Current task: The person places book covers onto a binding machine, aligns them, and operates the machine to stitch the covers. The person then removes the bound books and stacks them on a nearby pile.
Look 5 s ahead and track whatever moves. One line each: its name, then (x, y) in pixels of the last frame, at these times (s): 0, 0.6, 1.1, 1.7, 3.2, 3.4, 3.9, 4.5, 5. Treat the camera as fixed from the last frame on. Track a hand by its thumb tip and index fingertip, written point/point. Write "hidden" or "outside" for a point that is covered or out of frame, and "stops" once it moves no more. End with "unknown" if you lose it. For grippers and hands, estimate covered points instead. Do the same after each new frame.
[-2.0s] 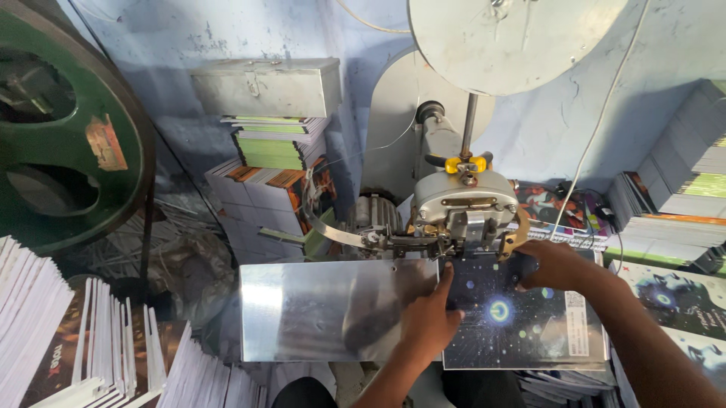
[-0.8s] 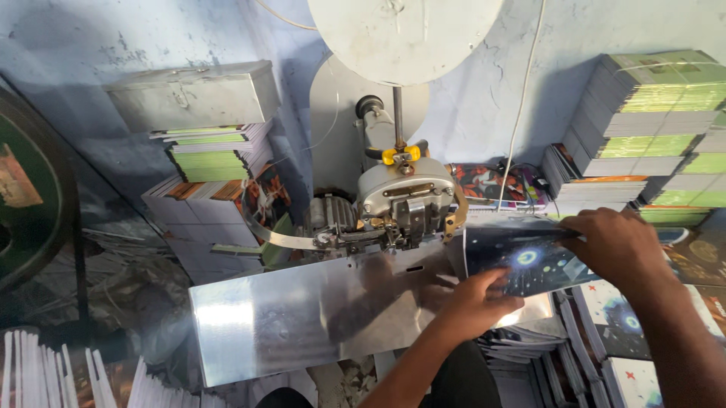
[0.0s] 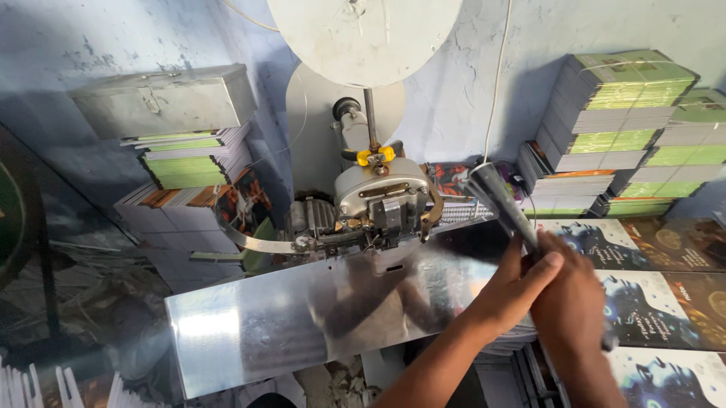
notebook with blue robot-face cover: (533, 244) (513, 254) (537, 268) (556, 264) (616, 243) (605, 252) (559, 257) (612, 304) (612, 304)
left hand: (552, 261)/(546, 231) (496, 263)/(500, 254) (499, 261)/(507, 260) (498, 256)/(509, 250) (495, 257)/(477, 231) (491, 260)/(478, 237) (475, 267)/(468, 250) (461, 275)/(455, 259) (454, 275)/(450, 257)
right hand: (535, 261)/(541, 234) (503, 306)/(507, 267) (571, 294)/(596, 277) (632, 327)/(613, 307) (668, 321)/(664, 312) (659, 319)/(654, 310) (594, 300)/(590, 292) (569, 286)/(603, 293) (540, 248)/(569, 228)

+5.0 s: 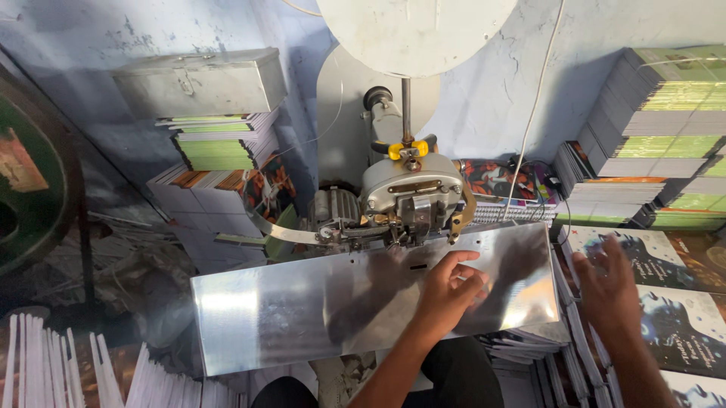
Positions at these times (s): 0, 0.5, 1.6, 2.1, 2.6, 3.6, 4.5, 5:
left hand: (482, 278)/(478, 259) (434, 282)/(426, 261) (319, 295)/(306, 277) (212, 308)/(195, 292) (126, 323)/(100, 309) outside outside outside
right hand: (576, 258)/(610, 239) (471, 280)/(477, 255) (373, 285)/(363, 254) (362, 285)/(354, 248) (357, 287)/(352, 245) (324, 287)/(328, 248) (323, 292)/(326, 248) (233, 315)/(239, 287)

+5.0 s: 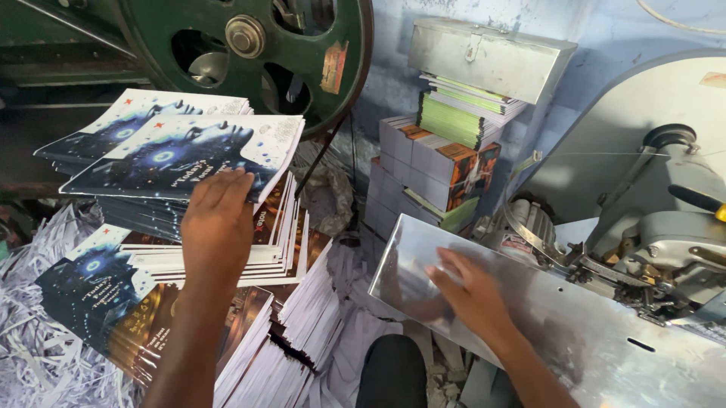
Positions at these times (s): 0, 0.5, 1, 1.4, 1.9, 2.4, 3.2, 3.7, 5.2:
bunch of notebooks with blue robot-face covers: (187, 159) (215, 179) (263, 194) (343, 213) (416, 251) (456, 269) (504, 297) (517, 302) (472, 300)
left hand: (240, 201)/(247, 178) (287, 228)/(292, 199) (339, 260)/(343, 231) (409, 309)/(390, 265) (391, 212)/(386, 171) (439, 221)/(432, 194) (477, 255)/(480, 219) (486, 256)/(487, 234) (376, 317)/(379, 302)
right hand: (434, 274)/(441, 252) (363, 195)/(340, 206) (354, 209)/(345, 196) (404, 234)/(396, 213) (470, 270)/(462, 247) (508, 294)/(499, 272) (556, 327)/(546, 299) (564, 333)/(555, 306) (528, 327)/(514, 306)

